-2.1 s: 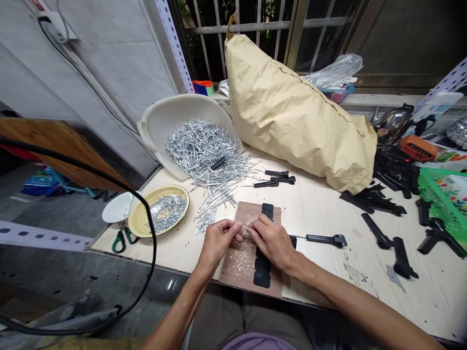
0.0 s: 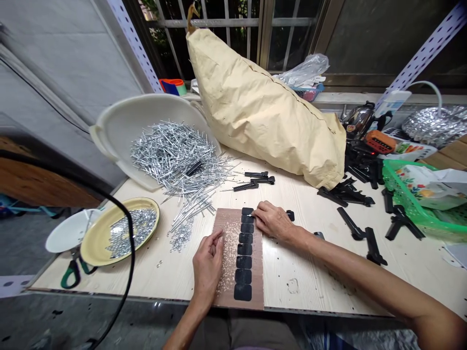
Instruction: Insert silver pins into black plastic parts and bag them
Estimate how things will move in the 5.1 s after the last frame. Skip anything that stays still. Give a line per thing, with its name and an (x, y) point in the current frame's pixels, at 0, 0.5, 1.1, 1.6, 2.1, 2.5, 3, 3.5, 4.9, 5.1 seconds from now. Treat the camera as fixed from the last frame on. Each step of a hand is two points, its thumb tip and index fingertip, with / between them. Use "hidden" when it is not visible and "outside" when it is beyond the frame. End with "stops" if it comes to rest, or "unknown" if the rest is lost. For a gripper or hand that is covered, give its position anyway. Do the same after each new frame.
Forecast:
black plastic part with pin: (287, 215) (290, 215) (287, 223) (300, 220) (307, 207) stops
black plastic part with pin: (246, 187) (246, 187) (246, 187) (246, 187) (251, 188) (255, 190) hidden hidden (257, 237) (259, 237)
left hand: (223, 239)/(222, 230) (223, 238)/(223, 230) (222, 240)/(224, 231) (221, 240)/(223, 232) (174, 273)/(179, 261) (157, 272)/(163, 269) (173, 251)/(178, 251) (179, 248)/(182, 246) (199, 240)/(200, 238) (200, 239)/(202, 237)
right hand: (257, 215)/(256, 216) (257, 225)/(257, 229) (252, 226)/(253, 229) (271, 225)/(269, 227) (231, 194)/(231, 193) (234, 194)/(233, 191) (196, 254)/(187, 248) (200, 250)/(192, 244) (213, 238)/(218, 239) (215, 239)/(220, 240)

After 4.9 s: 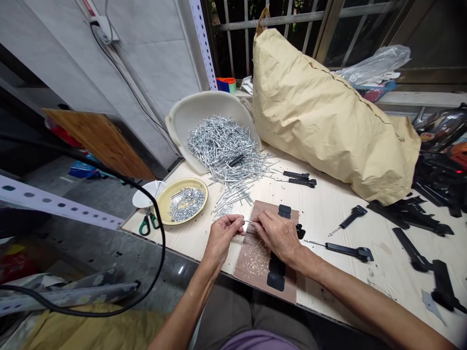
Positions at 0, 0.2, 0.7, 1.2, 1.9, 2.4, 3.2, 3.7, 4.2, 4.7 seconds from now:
black plastic part with pin: (298, 231) (299, 232) (302, 234) (303, 227) (307, 235) (338, 215) (342, 214) (343, 229) (342, 221) (353, 226)
left hand: (245, 220)/(243, 219) (246, 220)/(245, 219) (249, 218)/(248, 219) (250, 216)/(248, 223) (251, 220)/(249, 226) (263, 222)/(261, 211) stops
right hand: (256, 222)/(259, 225) (258, 223)/(260, 225) (261, 223)/(261, 226) (263, 221)/(264, 226) (263, 226)/(263, 228) (297, 213)/(296, 215) (298, 213)/(298, 217) (300, 224)/(299, 231) (296, 221)/(296, 225) (304, 219)/(301, 223)

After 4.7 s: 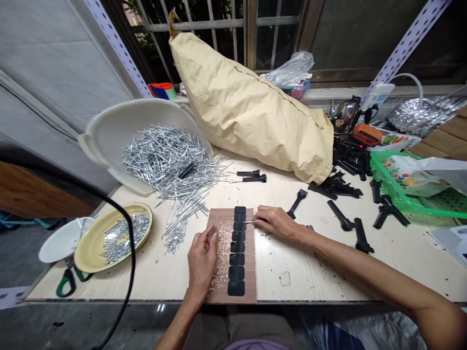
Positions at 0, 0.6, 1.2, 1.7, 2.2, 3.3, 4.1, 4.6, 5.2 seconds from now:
black plastic part with pin: (287, 216) (305, 223) stops
black plastic part with pin: (254, 179) (250, 179) (265, 189) (246, 232) (241, 235) (249, 234) (249, 237) (250, 236) (248, 226)
left hand: (217, 234)/(215, 225) (211, 239)/(210, 229) (153, 268)/(159, 263) (157, 262)/(163, 260) (170, 250)/(178, 248) (181, 245)/(189, 242) (186, 241)/(192, 246) (188, 235)/(190, 247) (188, 233)/(190, 245)
right hand: (255, 219)/(255, 223) (251, 186)/(251, 187) (242, 191)/(238, 188) (202, 244)/(195, 241) (193, 250)/(186, 246) (199, 244)/(201, 245) (202, 242)/(203, 244) (204, 238)/(210, 244) (203, 236)/(207, 240)

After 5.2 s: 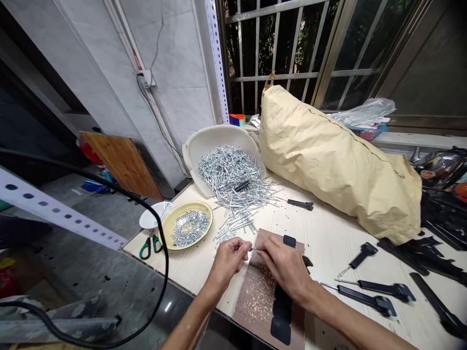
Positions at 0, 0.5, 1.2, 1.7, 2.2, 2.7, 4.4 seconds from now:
black plastic part with pin: (304, 261) (305, 261) (312, 266) (340, 268) (346, 255) (338, 268) hidden
left hand: (251, 244)/(249, 256) (253, 241)/(250, 253) (258, 243)/(253, 255) (270, 245)/(271, 253) (269, 260)/(270, 254) (265, 257)/(266, 253) unknown
right hand: (262, 252)/(263, 257) (265, 250)/(263, 252) (268, 254)/(267, 257) (294, 251)/(291, 253) (306, 263)/(302, 267) (303, 262)/(302, 269) (242, 184)/(241, 186)

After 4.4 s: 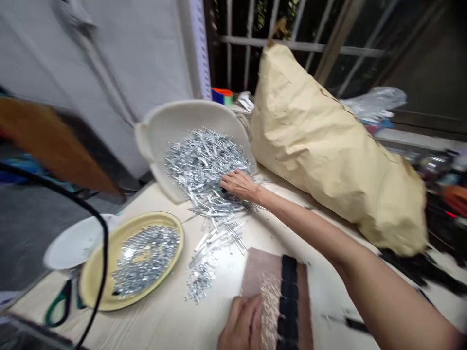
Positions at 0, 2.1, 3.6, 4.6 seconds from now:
bunch of black plastic parts: outside outside (465, 320) (420, 295)
pile of black plastic parts: (430, 265) (430, 265) (430, 265) (409, 249)

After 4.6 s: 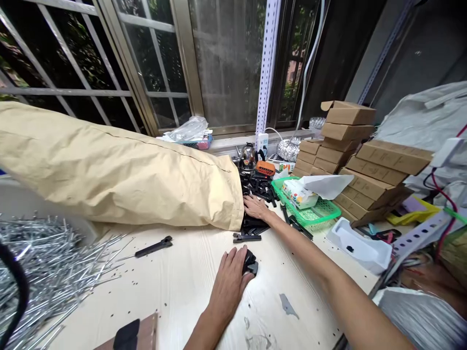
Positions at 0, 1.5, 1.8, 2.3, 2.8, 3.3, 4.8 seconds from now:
bunch of black plastic parts: (250, 262) (157, 342) outside outside outside outside outside
small cluster of black plastic parts: (298, 227) (290, 234) (241, 246) (241, 262) stops
pile of black plastic parts: (252, 224) (194, 262) (194, 262) (182, 270) stops
left hand: (248, 274)/(248, 249) (165, 332)/(171, 319) outside outside outside outside outside
right hand: (242, 206)/(239, 203) (281, 242)/(291, 231) (223, 260)/(243, 239) (173, 295)/(184, 285) outside (177, 293)/(161, 287) (141, 267)/(139, 263)

